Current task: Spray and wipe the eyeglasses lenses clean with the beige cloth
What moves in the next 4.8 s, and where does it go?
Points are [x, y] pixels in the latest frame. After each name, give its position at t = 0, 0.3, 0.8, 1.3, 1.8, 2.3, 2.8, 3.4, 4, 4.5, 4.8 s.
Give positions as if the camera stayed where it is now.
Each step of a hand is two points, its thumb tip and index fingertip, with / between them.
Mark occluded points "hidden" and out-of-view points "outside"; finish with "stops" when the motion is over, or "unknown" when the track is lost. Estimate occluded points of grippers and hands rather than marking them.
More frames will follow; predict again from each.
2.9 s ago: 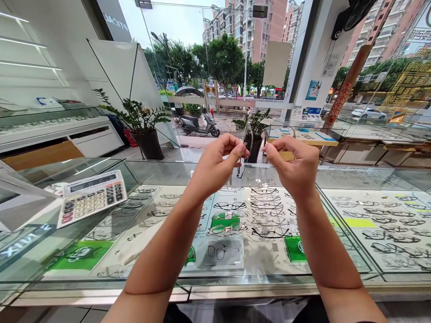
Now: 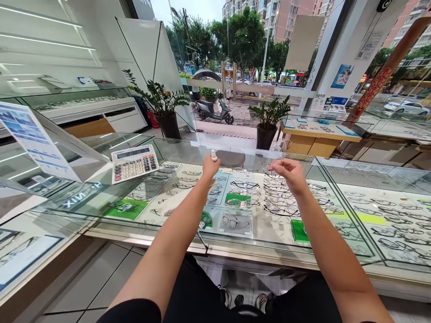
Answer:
thin-framed eyeglasses: [271, 167] [270, 166] [263, 169] [260, 163] [272, 157] [272, 158] [273, 158] [271, 160] [269, 151] [277, 137] [276, 131]
small white spray bottle: [214, 157] [215, 151] [236, 159] [244, 162] [247, 166] [215, 155] stops
beige cleaning cloth: [172, 204] [172, 204] [172, 204] [172, 204] [172, 204] [172, 204] [172, 204] [197, 200] [223, 175] [283, 142] [279, 134]
left hand: [221, 159]/[215, 156] [224, 147]/[217, 148] [228, 140]/[238, 164] [250, 157]/[246, 168] [254, 163]/[249, 170] [219, 158]/[217, 157] [217, 151]/[208, 143] [211, 188]/[209, 186] [222, 139]/[223, 141] [267, 110]/[261, 117] [268, 117]/[262, 122]
right hand: [273, 164]/[270, 169] [273, 161]/[264, 167] [264, 164]/[257, 172] [259, 168]/[251, 175] [268, 161]/[259, 165] [267, 162]/[260, 165] [269, 161]/[261, 165] [267, 162]/[260, 166] [267, 154]/[259, 156] [286, 115]/[272, 121] [280, 120]/[269, 124]

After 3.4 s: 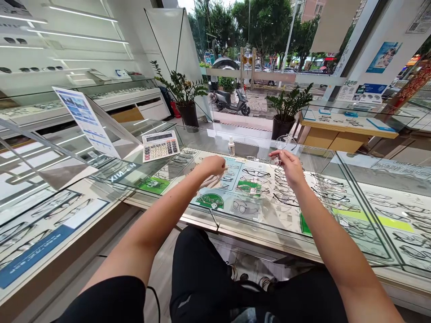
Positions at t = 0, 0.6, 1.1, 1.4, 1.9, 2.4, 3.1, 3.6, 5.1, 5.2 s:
thin-framed eyeglasses: [284, 149] [282, 138] [290, 123] [290, 117] [299, 118] [298, 116] [299, 119] [296, 121] [300, 117] [299, 117]
beige cleaning cloth: [210, 179] [232, 150] [289, 119] [286, 113] [302, 115] [293, 117] [293, 122] [287, 124] [291, 119] [291, 118]
left hand: [224, 173]/[221, 171] [236, 125]/[236, 127] [282, 93]/[275, 101] [283, 101]/[277, 107] [298, 105]/[287, 112] [299, 118]/[296, 120] [305, 124]/[301, 122] [310, 121]/[301, 121] [308, 110]/[296, 121] [307, 112]/[296, 121]
right hand: [279, 151]/[271, 155] [279, 141]/[271, 143] [303, 98]/[287, 105] [296, 104]/[284, 109] [309, 100]/[295, 104] [306, 100]/[295, 99] [307, 101]/[294, 103] [305, 102]/[291, 105] [305, 107]/[307, 109] [304, 107]/[305, 109]

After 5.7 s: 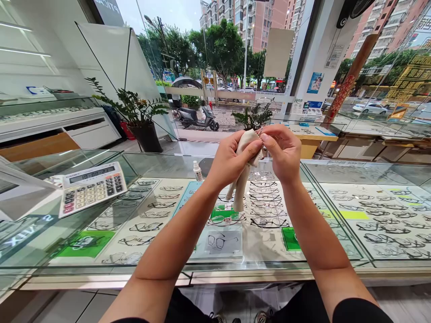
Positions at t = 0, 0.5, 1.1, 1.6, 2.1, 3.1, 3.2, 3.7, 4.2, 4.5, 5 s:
thin-framed eyeglasses: [261, 145] [260, 145] [250, 145] [249, 147] [246, 148] [253, 132] [254, 131] [257, 133] [256, 133] [252, 144] [256, 132]
beige cleaning cloth: [244, 164] [245, 166] [229, 163] [231, 159] [233, 163] [221, 155] [216, 158] [223, 174] [224, 176] [223, 147] [214, 143]
left hand: [267, 142]/[257, 148] [262, 138]/[263, 143] [225, 114]/[231, 138] [237, 126]/[236, 137] [245, 125]/[239, 140] [219, 111]/[223, 130] [230, 118]/[228, 133] [257, 143]/[253, 142] [255, 144]/[252, 143] [252, 151]/[244, 118] [247, 142]/[229, 118]
right hand: [262, 134]/[262, 136] [261, 133]/[258, 133] [253, 143]/[253, 148] [244, 148]/[245, 151] [243, 151]/[242, 155] [258, 138]/[258, 145] [259, 137]/[258, 143] [254, 142]/[257, 142] [253, 141]/[255, 142] [258, 148]/[259, 151] [285, 130]/[287, 135]

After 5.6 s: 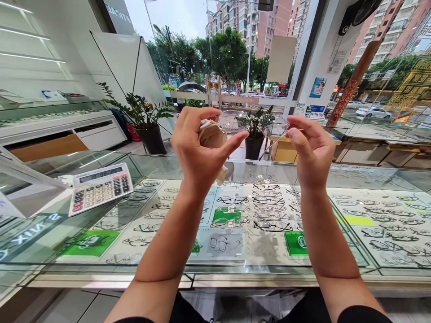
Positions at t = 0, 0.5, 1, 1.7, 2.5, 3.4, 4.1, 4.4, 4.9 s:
thin-framed eyeglasses: [253, 130] [250, 128] [257, 123] [258, 123] [252, 121] [253, 122] [259, 124] stops
beige cleaning cloth: [215, 144] [214, 143] [222, 153] [227, 154] [222, 150] [223, 148] [230, 160] [233, 162] [235, 165]
left hand: [247, 134]/[222, 118] [247, 138]/[223, 113] [249, 143]/[227, 107] [250, 137]/[229, 109] [247, 133]/[223, 112] [246, 134]/[224, 112] [251, 132]/[228, 110] [247, 130]/[226, 111] [243, 126]/[229, 116]
right hand: [290, 132]/[287, 120] [269, 140]/[276, 122] [271, 139]/[285, 118] [273, 140]/[289, 117] [276, 133]/[280, 118] [292, 126]/[290, 122] [293, 125]/[288, 126] [292, 125]/[286, 126] [300, 125]/[285, 124]

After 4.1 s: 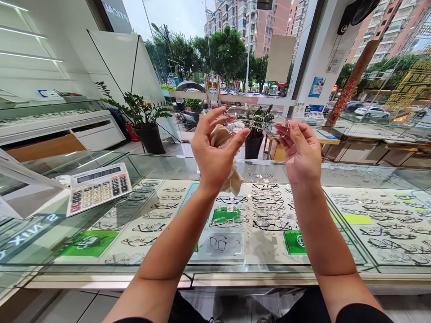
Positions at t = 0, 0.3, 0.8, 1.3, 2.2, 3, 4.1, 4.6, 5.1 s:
thin-framed eyeglasses: [258, 123] [255, 124] [259, 124] [272, 121] [272, 141] [277, 147] [283, 140] [288, 136] [253, 139]
beige cleaning cloth: [228, 159] [230, 161] [233, 164] [233, 188] [192, 181] [195, 188] [200, 185] [190, 193] [190, 193]
left hand: [250, 131]/[227, 109] [246, 130]/[224, 110] [241, 126]/[228, 115] [252, 124]/[256, 143] [208, 168]/[202, 167] [208, 176]/[197, 177] [203, 170]/[197, 163] [204, 142]/[187, 131] [264, 170]/[258, 120]
right hand: [291, 124]/[287, 125] [291, 124]/[284, 125] [298, 124]/[283, 123] [271, 139]/[270, 134] [280, 133]/[273, 133] [279, 132]/[271, 136] [288, 128]/[283, 123] [298, 129]/[291, 118] [266, 146]/[262, 139]

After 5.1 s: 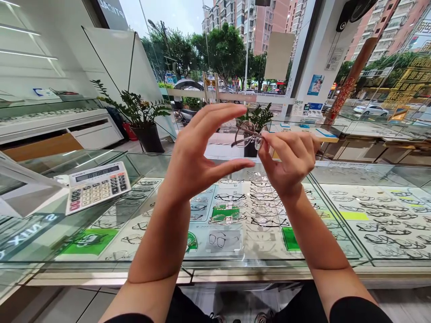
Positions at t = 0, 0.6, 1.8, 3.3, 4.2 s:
thin-framed eyeglasses: [249, 136] [233, 153] [223, 186] [245, 171] [248, 179]
left hand: [258, 166]/[252, 118] [240, 163]/[237, 134] [216, 180]/[215, 181] [236, 177]/[234, 179] [240, 185]/[234, 186]
right hand: [262, 144]/[258, 137] [242, 162]/[244, 161] [231, 191]/[231, 191] [248, 169]/[250, 172] [247, 173]/[252, 175]

